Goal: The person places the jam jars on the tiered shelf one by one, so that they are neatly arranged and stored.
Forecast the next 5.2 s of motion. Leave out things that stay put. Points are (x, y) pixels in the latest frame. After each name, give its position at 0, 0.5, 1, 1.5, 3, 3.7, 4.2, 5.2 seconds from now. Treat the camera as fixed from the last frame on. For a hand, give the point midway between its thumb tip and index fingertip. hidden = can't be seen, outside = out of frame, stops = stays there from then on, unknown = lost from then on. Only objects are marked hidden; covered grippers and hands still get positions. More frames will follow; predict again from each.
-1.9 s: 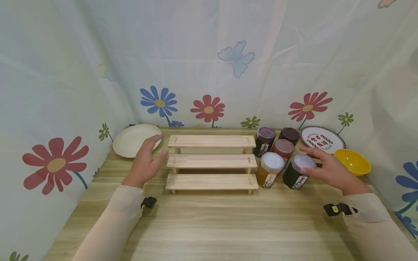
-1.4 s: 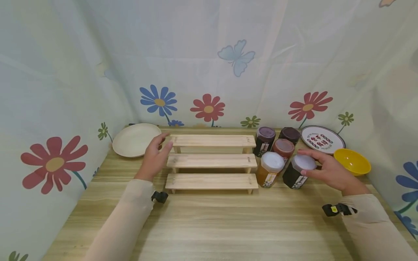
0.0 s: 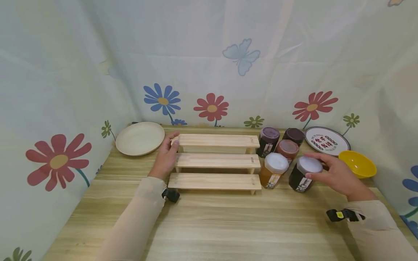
dark jam jar with white lid: (304, 174) (313, 163) (305, 152) (284, 142) (258, 133) (254, 131) (249, 128) (243, 128)
right hand: (298, 162) (309, 151) (301, 139) (279, 129) (252, 119) (248, 116) (244, 115) (238, 114)

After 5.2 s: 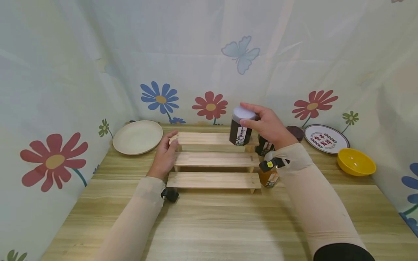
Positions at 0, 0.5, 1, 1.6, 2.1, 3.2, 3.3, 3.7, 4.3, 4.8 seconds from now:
dark jam jar with white lid: (242, 127) (240, 126) (235, 126) (229, 126) (225, 125) (214, 125) (212, 125) (208, 125) (200, 125) (195, 125)
right hand: (237, 113) (234, 113) (229, 113) (223, 113) (218, 113) (205, 113) (204, 113) (200, 113) (192, 112) (188, 111)

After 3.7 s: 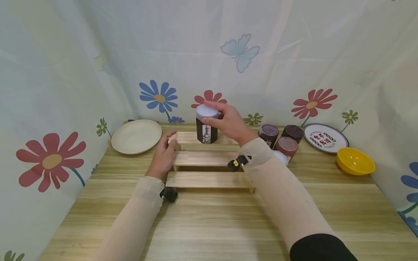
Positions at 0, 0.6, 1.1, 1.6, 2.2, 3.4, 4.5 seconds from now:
dark jam jar with white lid: (207, 124) (199, 124) (194, 124) (190, 124) stops
right hand: (199, 111) (191, 111) (187, 110) (181, 111) (179, 110) (202, 114) (266, 144)

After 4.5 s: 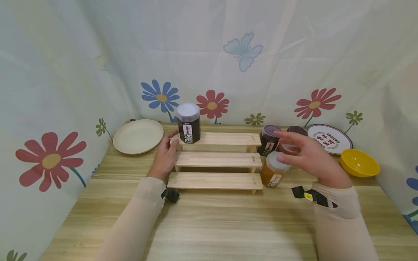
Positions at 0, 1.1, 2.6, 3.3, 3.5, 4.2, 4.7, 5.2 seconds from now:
orange jam jar with white lid: (274, 170) (275, 169) (279, 162) (270, 138) (267, 138) (264, 136) stops
right hand: (270, 145) (268, 160) (273, 155) (270, 134) (268, 133) (266, 131) stops

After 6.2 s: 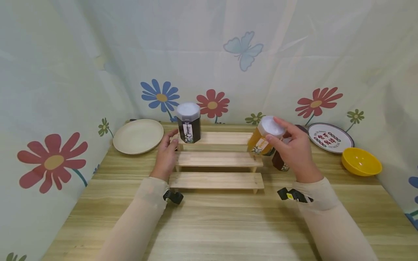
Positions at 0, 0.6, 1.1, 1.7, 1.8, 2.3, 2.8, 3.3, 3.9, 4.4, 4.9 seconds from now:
orange jam jar with white lid: (265, 136) (262, 131) (257, 127) (252, 126) (252, 125) (248, 124) stops
right hand: (265, 126) (261, 119) (255, 114) (250, 113) (249, 112) (245, 112) (243, 111) (242, 111) (242, 111) (244, 109) (261, 120)

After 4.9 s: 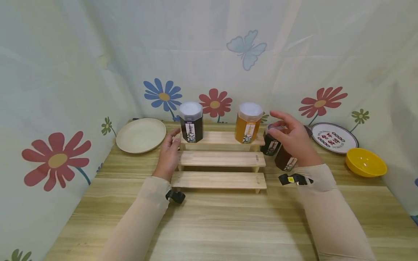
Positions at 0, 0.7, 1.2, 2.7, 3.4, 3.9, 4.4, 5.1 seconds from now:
right hand: (264, 120) (280, 133) (285, 142) (284, 146) (283, 147) (282, 148) (282, 150) (277, 150)

